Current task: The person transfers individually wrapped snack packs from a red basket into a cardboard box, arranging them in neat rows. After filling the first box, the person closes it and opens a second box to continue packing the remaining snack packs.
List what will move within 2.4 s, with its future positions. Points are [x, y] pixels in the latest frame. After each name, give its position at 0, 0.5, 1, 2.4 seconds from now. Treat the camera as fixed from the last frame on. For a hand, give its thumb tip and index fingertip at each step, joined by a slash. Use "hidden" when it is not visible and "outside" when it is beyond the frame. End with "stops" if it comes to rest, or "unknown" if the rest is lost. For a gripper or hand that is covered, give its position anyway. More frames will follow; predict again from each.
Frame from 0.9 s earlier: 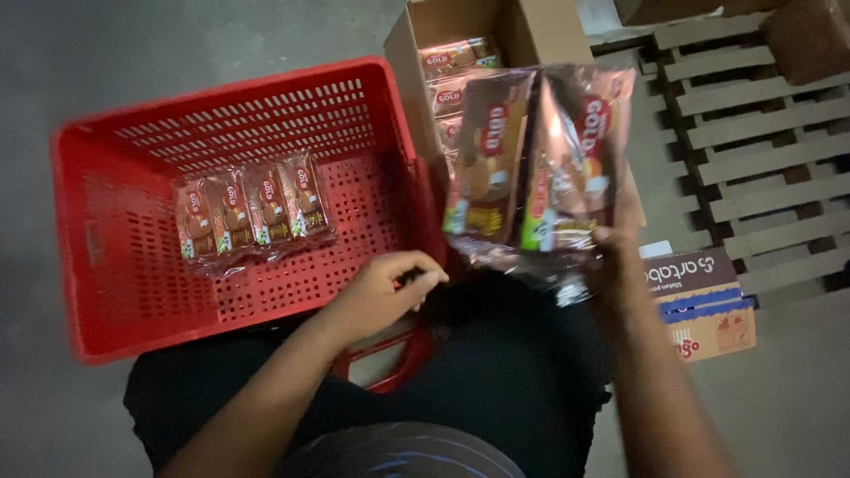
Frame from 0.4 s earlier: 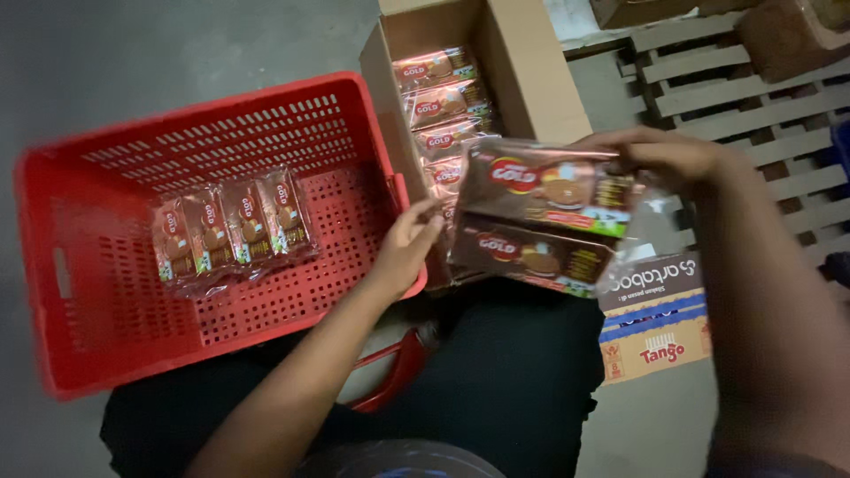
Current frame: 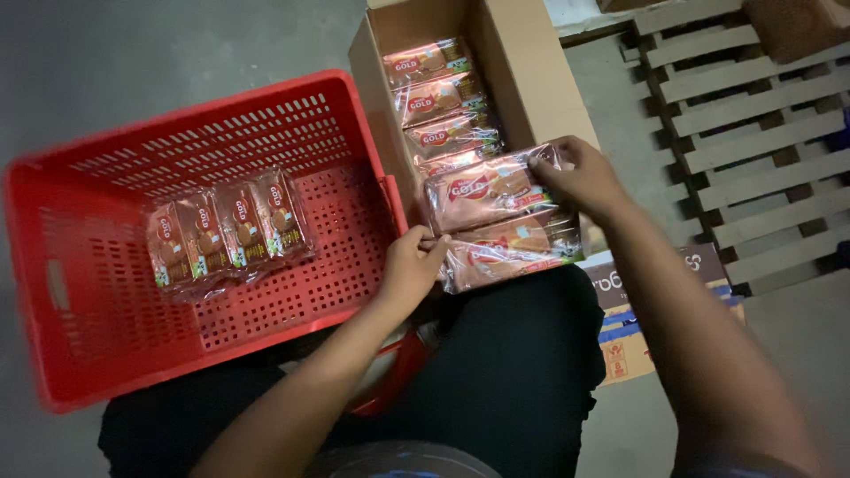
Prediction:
plastic-wrapped bundle of copper Gold biscuit packs: [502, 219] [488, 223] [483, 225] [483, 218]
left hand: [447, 241]/[440, 242] [444, 248]/[437, 251] [461, 241]/[454, 215] [468, 248]/[449, 210]
right hand: [533, 166]/[551, 148] [521, 205]/[528, 166] [503, 229]/[502, 193] [499, 238]/[507, 202]

